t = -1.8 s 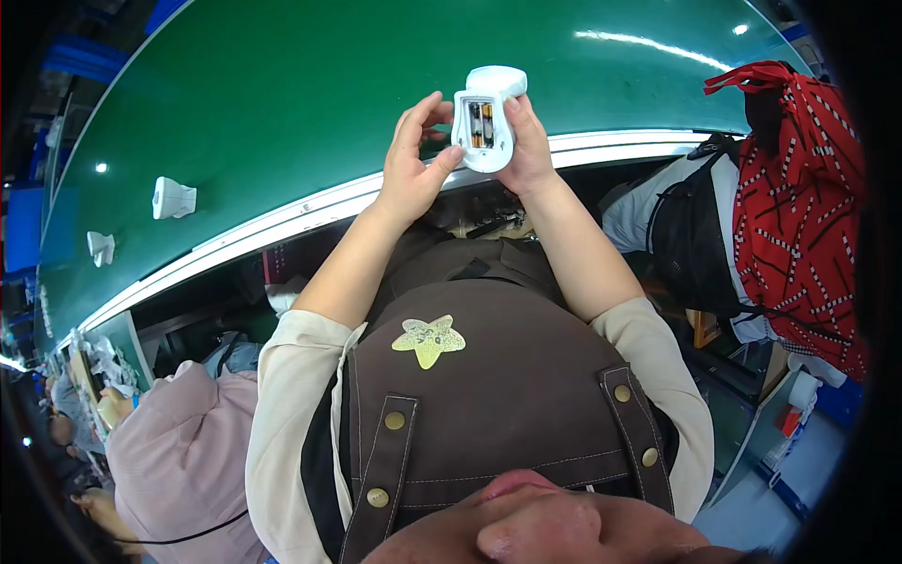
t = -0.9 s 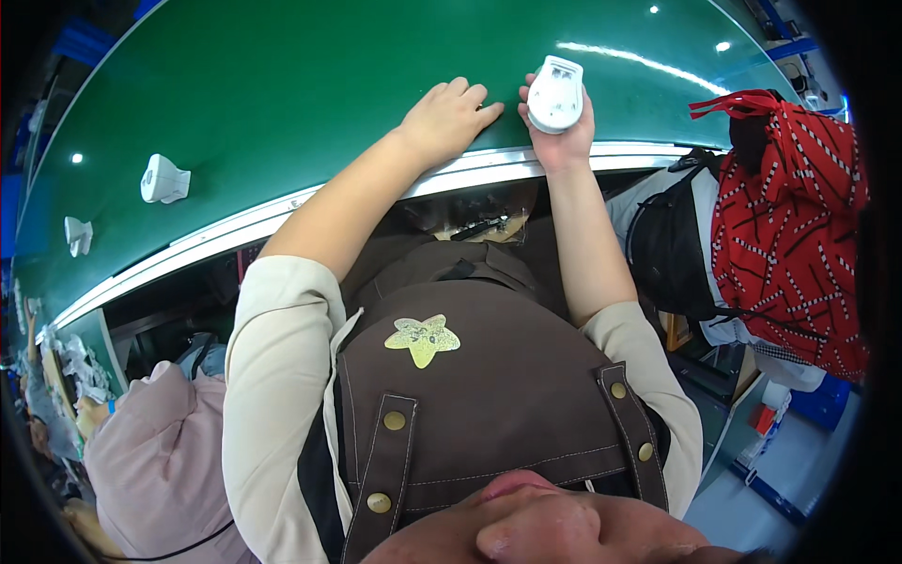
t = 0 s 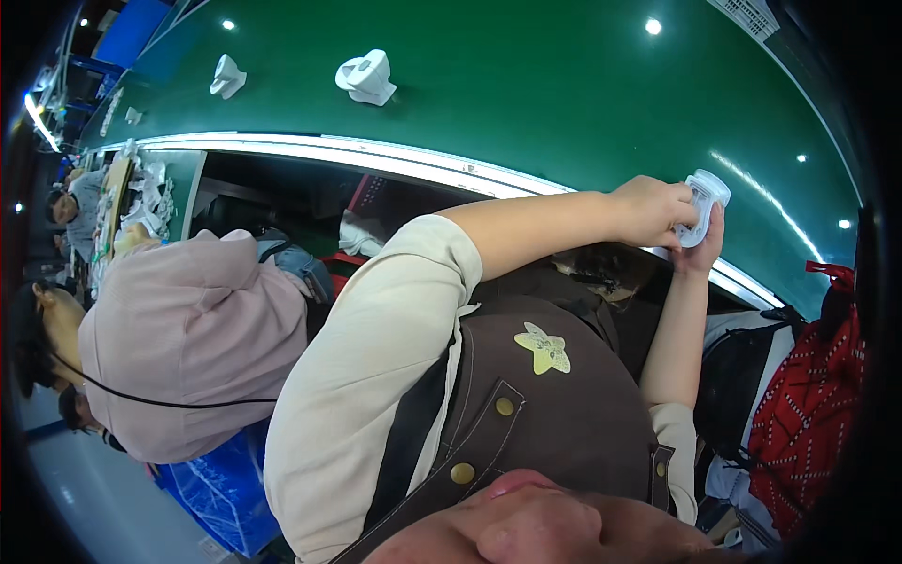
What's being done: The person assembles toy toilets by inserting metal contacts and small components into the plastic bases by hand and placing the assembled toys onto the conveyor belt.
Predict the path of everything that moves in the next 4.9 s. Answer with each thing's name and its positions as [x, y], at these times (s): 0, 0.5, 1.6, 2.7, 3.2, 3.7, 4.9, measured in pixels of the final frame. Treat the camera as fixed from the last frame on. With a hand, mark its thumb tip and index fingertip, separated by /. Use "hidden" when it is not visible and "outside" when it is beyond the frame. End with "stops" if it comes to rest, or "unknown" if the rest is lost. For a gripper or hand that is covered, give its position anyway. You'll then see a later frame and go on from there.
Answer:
white toy toilet: [702, 206] [691, 197] [662, 195] [707, 193] stops
white toy toilet: [366, 78] [366, 78] [366, 78] [641, 176] [638, 188] [628, 196] [680, 210]
black and gold battery: hidden hidden hidden [567, 145] [602, 185] [610, 185] [650, 232]
left hand: [676, 249]/[688, 229] [618, 209]/[632, 185] [617, 245]/[631, 227] [574, 161]/[582, 134] [595, 202]/[603, 177] [606, 198]/[614, 178] [651, 216]/[667, 214]
right hand: [715, 205]/[703, 181] [713, 196]/[707, 178] [680, 197]/[688, 177] [678, 190]/[649, 164] [673, 197]/[636, 167] [661, 200]/[625, 166] [684, 234]/[658, 206]

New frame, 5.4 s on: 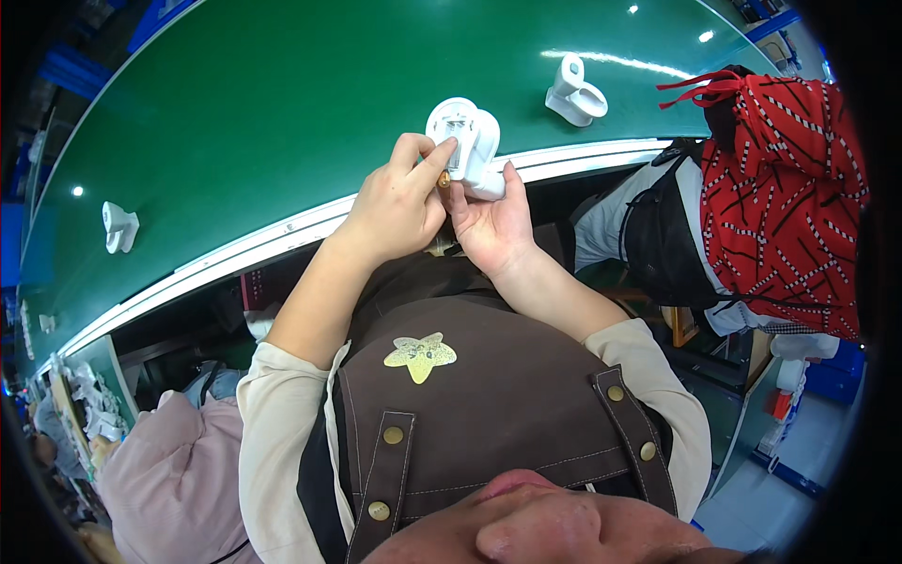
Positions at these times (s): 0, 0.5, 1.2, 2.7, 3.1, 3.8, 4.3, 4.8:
white toy toilet: [467, 145] [461, 157] [468, 157] [470, 165] [447, 180] [434, 182] [471, 161] [458, 170]
black and gold battery: [444, 178] [440, 160] [446, 153] [460, 166] [434, 173] [448, 165] [458, 159] hidden
black and gold battery: hidden hidden hidden [400, 171] [406, 208] [413, 200] [452, 176] hidden
left hand: [443, 189]/[454, 149] [443, 192]/[423, 136] [451, 179]/[433, 152] [422, 184]/[407, 142] [428, 218]/[404, 193] [418, 206]/[407, 191] [438, 168]/[451, 154] [445, 182]/[450, 168]
right hand: [507, 164]/[463, 154] [498, 165]/[455, 161] [517, 164]/[469, 151] [505, 167]/[467, 153] [486, 181]/[443, 167] [474, 182]/[426, 169] [509, 162]/[468, 150] [499, 170]/[453, 159]

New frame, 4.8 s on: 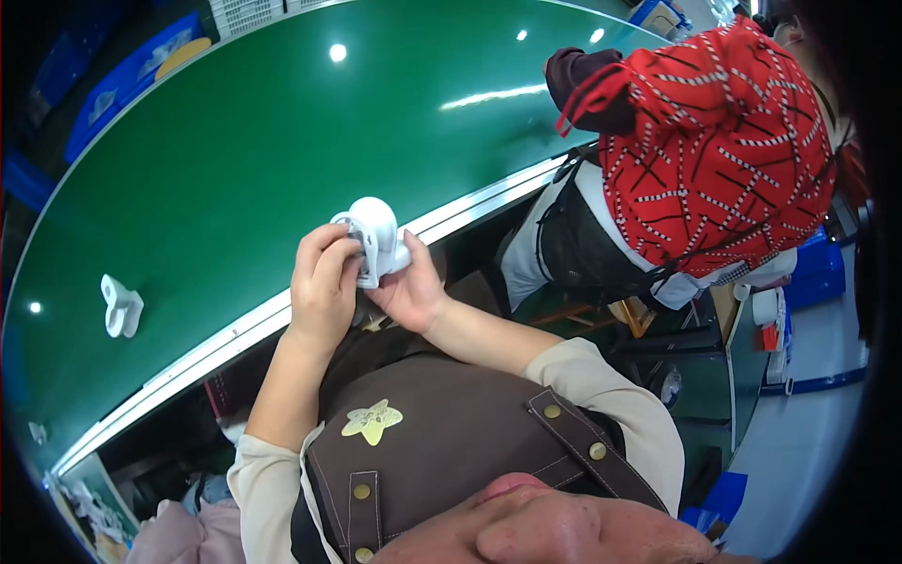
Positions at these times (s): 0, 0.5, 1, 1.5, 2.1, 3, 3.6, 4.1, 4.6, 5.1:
white toy toilet: [374, 241] [356, 254] [315, 269] [320, 223] [319, 229] [336, 206] [316, 171] [388, 170] [358, 199] [352, 215]
black and gold battery: hidden hidden hidden [297, 247] [291, 253] [307, 227] [278, 232] hidden hidden hidden
black and gold battery: hidden hidden hidden [294, 252] [287, 256] [301, 232] [273, 236] hidden hidden hidden
left hand: [359, 257]/[358, 244] [331, 298]/[334, 276] [318, 329]/[292, 307] [258, 310]/[248, 288] [261, 306]/[256, 289] [254, 304]/[245, 285] [250, 293]/[242, 268] [299, 234]/[309, 216] [279, 242]/[266, 212] [275, 253]/[264, 238]
right hand: [412, 230]/[367, 232] [391, 251]/[350, 254] [348, 267]/[308, 274] [333, 206]/[332, 203] [319, 210]/[323, 201] [336, 204]/[331, 196] [298, 178]/[317, 135] [404, 172]/[373, 176] [373, 202]/[348, 196] [364, 215]/[355, 203]

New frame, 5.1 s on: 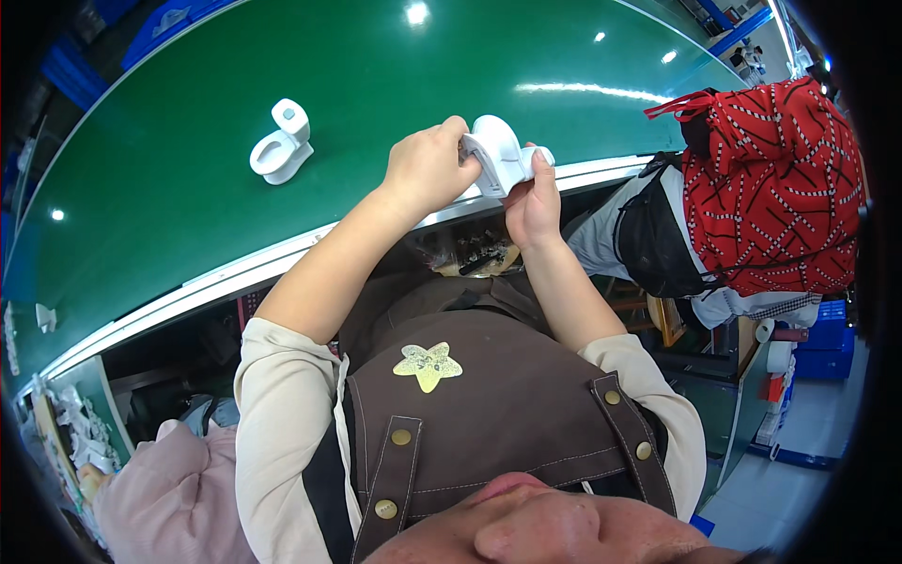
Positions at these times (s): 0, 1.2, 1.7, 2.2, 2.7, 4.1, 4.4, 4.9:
white toy toilet: [500, 155] [532, 130] [532, 130] [532, 130] [532, 130] hidden hidden hidden
white toy toilet: [282, 144] [368, 132] [433, 165] [434, 213] [417, 243] [476, 200] [456, 224] [423, 259]
black and gold battery: hidden hidden [362, 156] [390, 207] [396, 245] [460, 200] [434, 215] hidden
black and gold battery: hidden hidden [365, 166] [378, 217] hidden [418, 207] [416, 247] [403, 278]
left hand: [473, 156]/[460, 142] [356, 168]/[340, 129] [382, 171]/[372, 135] [396, 223]/[398, 195] [389, 256]/[384, 252] [436, 221]/[426, 168] [422, 257]/[419, 212] [390, 273]/[400, 266]
right hand: [544, 153]/[528, 143] [413, 151]/[420, 129] [448, 156]/[449, 130] [462, 213]/[437, 157] [443, 229]/[416, 187] [502, 186]/[479, 154] [480, 215]/[458, 174] [446, 246]/[429, 205]

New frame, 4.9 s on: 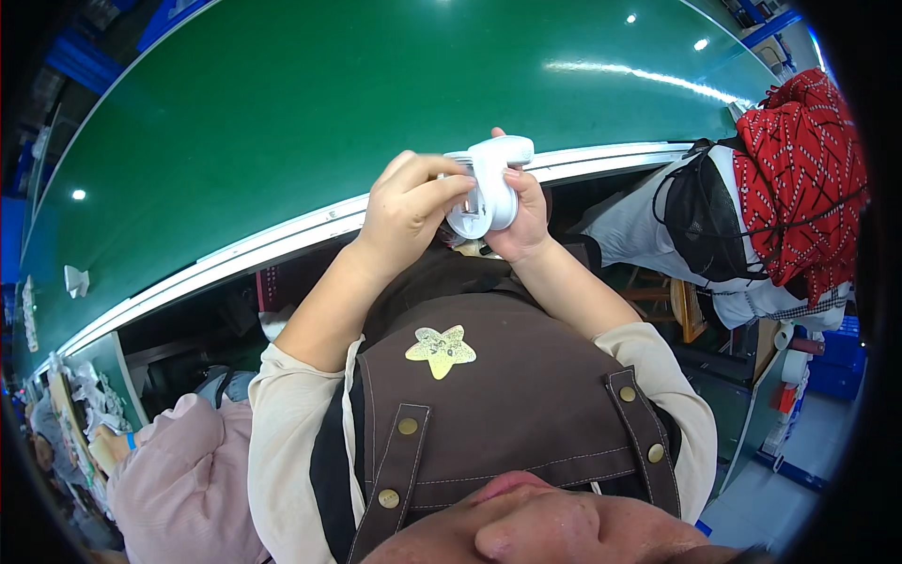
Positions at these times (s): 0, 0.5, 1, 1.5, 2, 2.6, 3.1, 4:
white toy toilet: [488, 185] [504, 178] [510, 159] [501, 151] [495, 133] [504, 41] [566, 84] [556, 81]
black and gold battery: [467, 202] [486, 190] hidden hidden hidden [497, 93] hidden hidden
left hand: [453, 193]/[467, 182] [475, 177]/[490, 153] [503, 196]/[503, 146] [499, 191]/[484, 153] [495, 175]/[480, 135] [446, 124]/[443, 94] [509, 98]/[519, 88] [560, 121]/[559, 94]
right hand: [513, 170]/[491, 132] [524, 162]/[499, 130] [521, 149]/[499, 137] [513, 145]/[511, 124] [506, 125]/[516, 101] [501, 61]/[511, 15] [591, 75]/[563, 62] [576, 66]/[560, 57]

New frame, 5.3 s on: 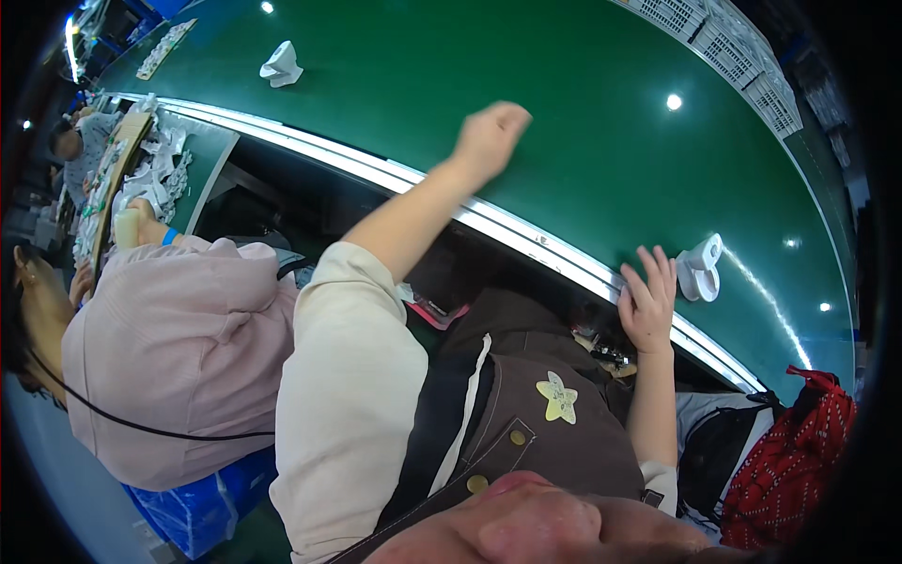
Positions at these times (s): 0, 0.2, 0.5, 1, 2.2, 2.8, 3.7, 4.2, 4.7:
white toy toilet: [280, 65] [280, 65] [296, 60] [446, 90] [619, 235] [671, 259] [676, 256] [667, 327] [613, 364]
black and gold battery: hidden hidden hidden hidden hidden hidden [613, 222] [649, 308] [593, 347]
left hand: [525, 117]/[526, 115] [352, 43]/[351, 38] [289, 68]/[277, 58] [474, 106]/[476, 80] [629, 234]/[637, 216] [573, 190]/[571, 173] [601, 234]/[608, 221] [632, 306]/[643, 301] [576, 345]/[586, 340]
right hand: [637, 289]/[643, 263] [638, 290]/[639, 271] [642, 293]/[640, 274] [642, 277]/[641, 254] [618, 208]/[644, 183] [682, 238]/[670, 222] [637, 263]/[699, 250] [676, 344]/[665, 293] [613, 386]/[625, 318]

